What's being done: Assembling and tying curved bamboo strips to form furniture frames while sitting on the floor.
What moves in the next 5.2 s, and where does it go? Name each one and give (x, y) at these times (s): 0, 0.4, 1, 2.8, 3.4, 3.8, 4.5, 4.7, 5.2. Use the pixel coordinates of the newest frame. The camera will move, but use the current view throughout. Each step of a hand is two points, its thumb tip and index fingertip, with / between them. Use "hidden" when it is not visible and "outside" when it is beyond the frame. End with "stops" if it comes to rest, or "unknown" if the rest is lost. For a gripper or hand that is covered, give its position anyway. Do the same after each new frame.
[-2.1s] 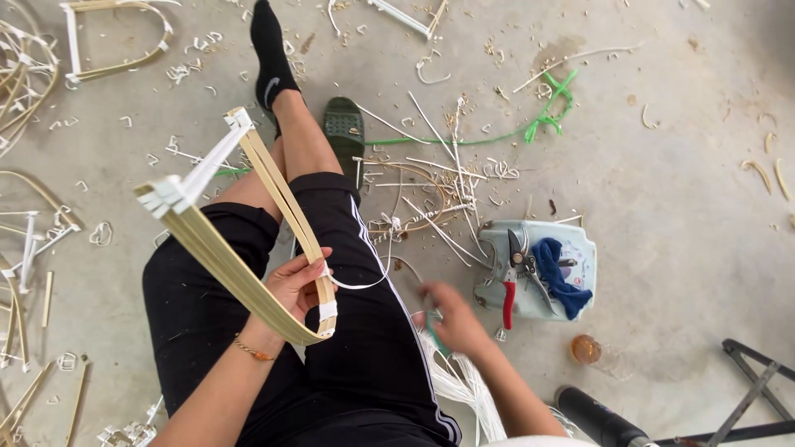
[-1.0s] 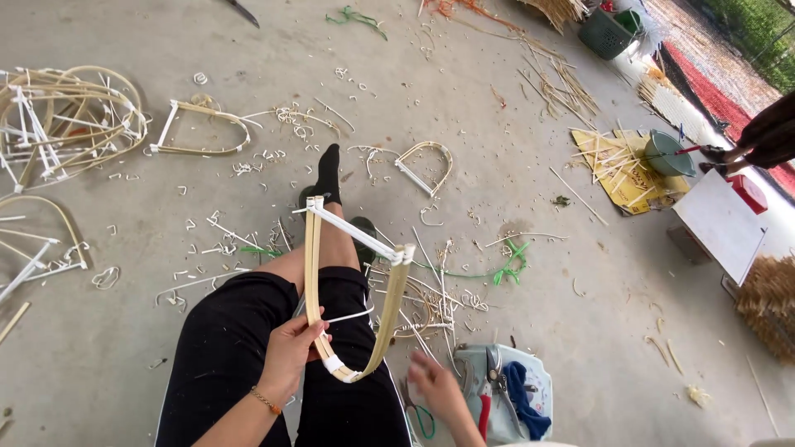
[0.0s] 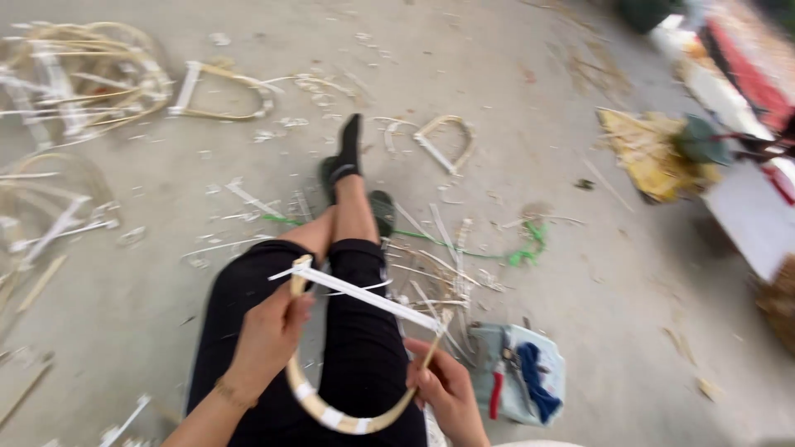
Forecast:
U-shaped bamboo frame with white ties: (363, 348) (349, 359) (340, 300) hidden hidden hidden (411, 330) (413, 323) (363, 321)
green-handled scissors: hidden hidden (415, 404) hidden hidden (471, 402) (467, 398) (498, 366) (470, 409)
left hand: (303, 299)/(305, 283) (298, 296)/(306, 303) (342, 315)/(347, 313) unknown
right hand: (422, 371)/(409, 344) (391, 404)/(384, 370) (422, 415)/(432, 401) unknown

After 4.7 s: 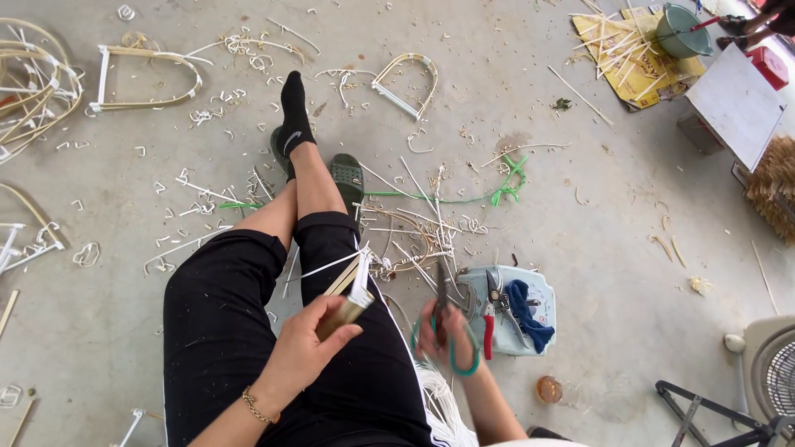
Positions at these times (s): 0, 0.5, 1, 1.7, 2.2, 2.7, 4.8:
U-shaped bamboo frame with white ties: (348, 298) (296, 304) (256, 309) outside hidden hidden hidden
green-handled scissors: (443, 325) (471, 336) stops
left hand: (353, 326)/(347, 313) (211, 264)/(227, 246) (191, 326)/(197, 299) outside (204, 381)/(204, 353) (407, 416)/(415, 400) outside/(377, 436)
right hand: (448, 317)/(424, 320) (381, 292)/(369, 273) (323, 301)/(312, 265) (360, 270)/(354, 243) (469, 279)/(471, 253) (488, 145)/(494, 123) (383, 246)/(381, 220)

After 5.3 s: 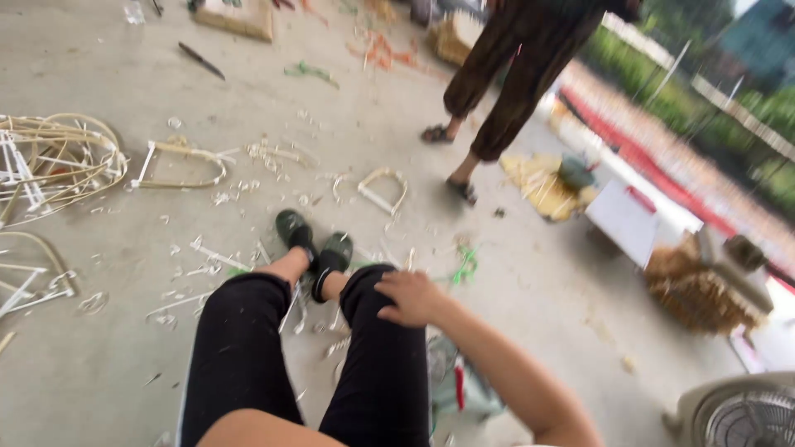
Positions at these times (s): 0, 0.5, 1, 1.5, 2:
right hand: (383, 313)/(379, 287) (397, 311)/(394, 276) (405, 323)/(408, 308) (451, 331)/(449, 323) (494, 196)/(487, 191)

